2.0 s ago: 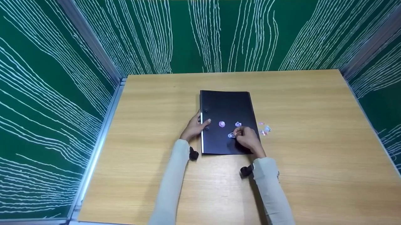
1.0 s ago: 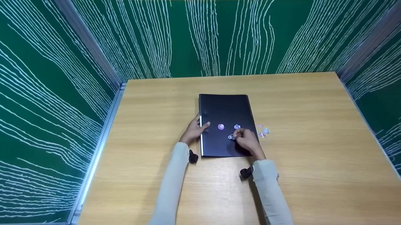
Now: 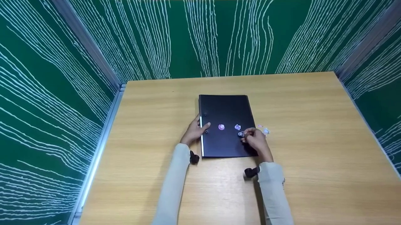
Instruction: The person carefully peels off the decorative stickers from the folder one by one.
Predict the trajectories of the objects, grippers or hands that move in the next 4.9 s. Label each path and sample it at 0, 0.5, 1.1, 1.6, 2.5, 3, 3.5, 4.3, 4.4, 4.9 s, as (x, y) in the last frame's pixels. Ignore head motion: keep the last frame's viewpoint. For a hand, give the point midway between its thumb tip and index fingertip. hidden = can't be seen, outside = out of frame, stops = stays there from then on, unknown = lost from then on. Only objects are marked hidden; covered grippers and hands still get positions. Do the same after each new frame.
small blue and white sticker: (241, 134) (259, 128) (273, 131) stops
right hand: (253, 132) (270, 127) (283, 130) (286, 132) stops

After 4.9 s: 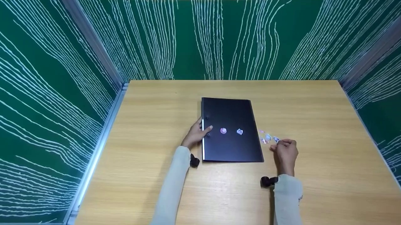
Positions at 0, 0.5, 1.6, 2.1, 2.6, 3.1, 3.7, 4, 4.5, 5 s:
right hand: (289, 140) (286, 139) (262, 132) (256, 132) (255, 129) (252, 130) stops

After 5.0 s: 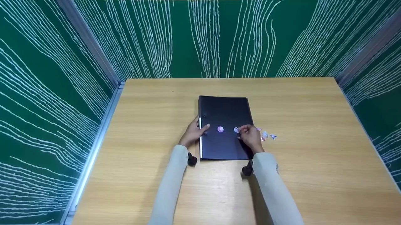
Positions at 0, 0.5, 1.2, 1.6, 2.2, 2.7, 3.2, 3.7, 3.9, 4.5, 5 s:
small purple and white sticker: (236, 130) (236, 130) (236, 130) (237, 130) (237, 129) (237, 128) (237, 128) (239, 129) (241, 128) (260, 123) (267, 125)
right hand: (247, 129) (248, 129) (248, 129) (248, 128) (249, 128) (248, 128) (248, 128) (250, 128) (252, 128) (273, 124) (279, 126)

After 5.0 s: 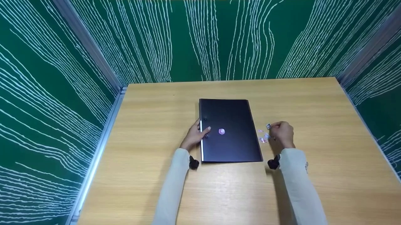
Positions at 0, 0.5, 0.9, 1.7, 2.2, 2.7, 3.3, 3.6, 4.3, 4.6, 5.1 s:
right hand: (280, 128) (278, 129) (278, 130) (279, 129) (279, 128) (277, 127) (276, 126) (274, 125) (267, 123) (261, 123) (254, 124)

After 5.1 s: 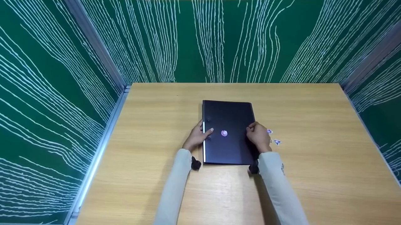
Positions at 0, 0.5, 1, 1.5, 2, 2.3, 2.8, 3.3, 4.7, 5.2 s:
right hand: (256, 127) (250, 128) (245, 129) (240, 128) (236, 130) stops

